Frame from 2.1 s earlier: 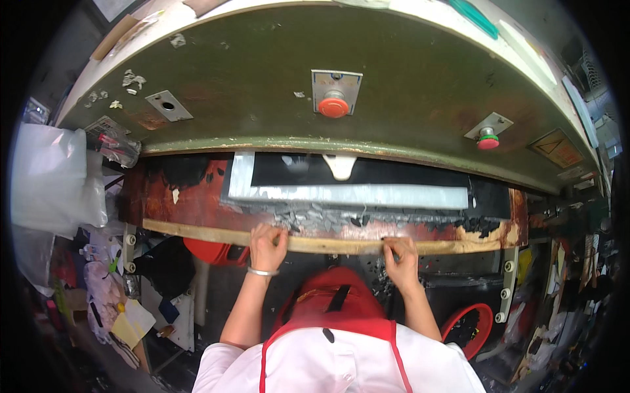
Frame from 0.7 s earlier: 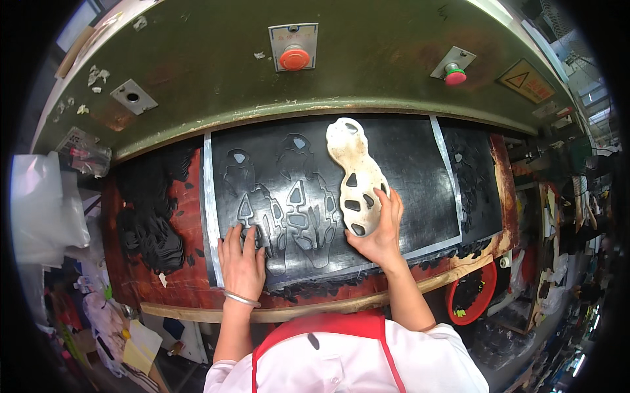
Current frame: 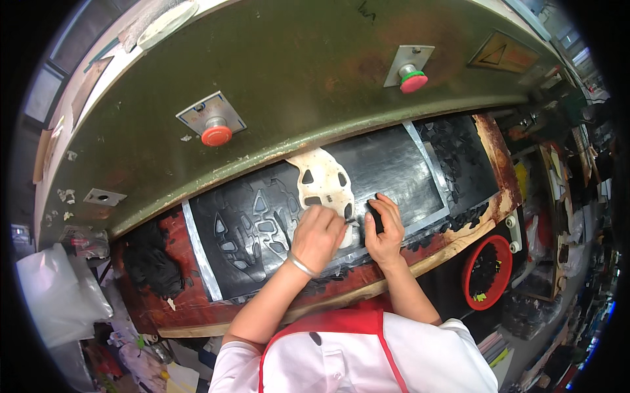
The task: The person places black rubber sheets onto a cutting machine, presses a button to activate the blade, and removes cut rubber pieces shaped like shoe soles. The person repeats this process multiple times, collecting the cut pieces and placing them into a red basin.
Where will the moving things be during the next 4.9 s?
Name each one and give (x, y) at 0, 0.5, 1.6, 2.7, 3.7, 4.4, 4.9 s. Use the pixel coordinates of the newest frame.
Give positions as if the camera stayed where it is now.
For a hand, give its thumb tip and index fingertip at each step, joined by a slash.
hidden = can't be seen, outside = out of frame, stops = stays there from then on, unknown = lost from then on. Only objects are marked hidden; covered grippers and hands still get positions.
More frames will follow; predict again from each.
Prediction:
cream sole-shaped cutting die: (325, 187) (313, 167) (313, 167) (448, 240) (360, 142) (360, 142) (375, 165)
red-brown wooden sliding board: (315, 216) (312, 221) (315, 206) (320, 225) (320, 225) (328, 166) (341, 181)
left hand: (346, 232)/(342, 227) (268, 261)/(267, 260) (273, 266)/(272, 265) (290, 296)/(277, 276) (268, 245)/(263, 236) (263, 230)/(259, 230) (285, 285)/(282, 277)
right hand: (368, 214)/(373, 204) (418, 132)/(443, 115) (374, 212)/(373, 209) (434, 285)/(471, 236) (396, 78)/(446, 65) (340, 208)/(345, 202) (374, 203)/(393, 180)

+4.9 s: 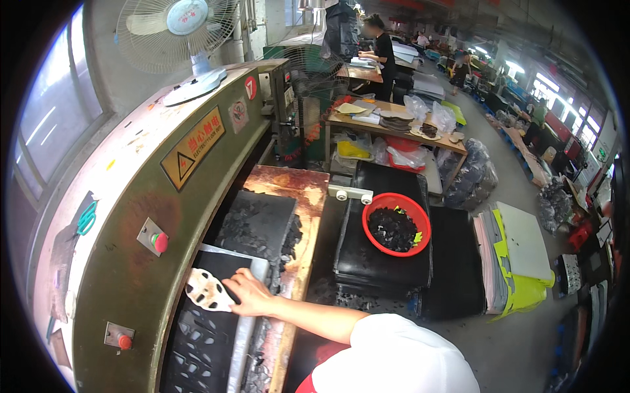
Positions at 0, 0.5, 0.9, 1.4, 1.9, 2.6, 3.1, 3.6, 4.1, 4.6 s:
cream sole-shaped cutting die: (207, 290) (235, 293) (319, 220) (331, 229) (337, 232) stops
black rubber sheet: (202, 329) (202, 329) (202, 329) (202, 329) (202, 329) (202, 329) (202, 329) (202, 329) (202, 329) (261, 357)
red-brown wooden sliding board: (231, 309) (260, 345) stops
bunch of black cut rubber sole pieces: hidden hidden (281, 316) (279, 317) (148, 316) hidden hidden hidden outside hidden
left hand: outside (264, 366)/(247, 357) (304, 375)/(284, 364) (313, 327)/(307, 320) (116, 328)/(125, 313) (267, 364)/(266, 357) (150, 356)/(158, 349) outside/(171, 389) outside/(246, 388) unknown
right hand: (234, 306)/(228, 284) (264, 320)/(245, 285) (331, 247)/(331, 219) (338, 271)/(338, 255) (320, 348)/(303, 326) (321, 357)/(320, 356) (293, 354)/(304, 360) (300, 379)/(289, 378) (291, 392)/outside (318, 361)/(328, 365)

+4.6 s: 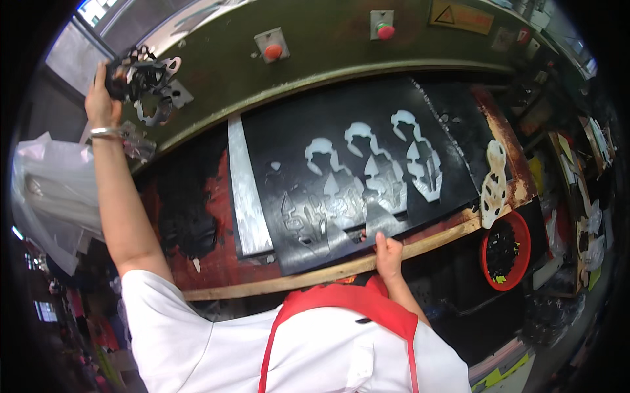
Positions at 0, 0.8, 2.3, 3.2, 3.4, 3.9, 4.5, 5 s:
cream sole-shaped cutting die: (494, 183) (494, 183) (494, 183) (494, 183) (494, 183) (494, 183) (494, 183) (491, 170)
black rubber sheet: (354, 172) (352, 174) (353, 161) (370, 161) (377, 157) (363, 171) (370, 168) (367, 165)
bunch of black cut rubber sole pieces: (146, 84) (278, 203) (117, 168) (183, 214) (187, 210) (190, 204) stops
left hand: (104, 68)/(113, 63) (253, 190)/(262, 189) (45, 159)/(61, 146) (163, 202)/(159, 195) (220, 219)/(215, 211) (279, 242)/(269, 234) (224, 222)/(228, 223) (231, 211)/(225, 207)
right hand: (374, 232)/(371, 245) (337, 242)/(326, 238) (337, 209)/(343, 218) (405, 189)/(410, 202) (433, 180)/(437, 194) (482, 188)/(492, 188) (475, 238)/(485, 226) (473, 205)/(496, 184)

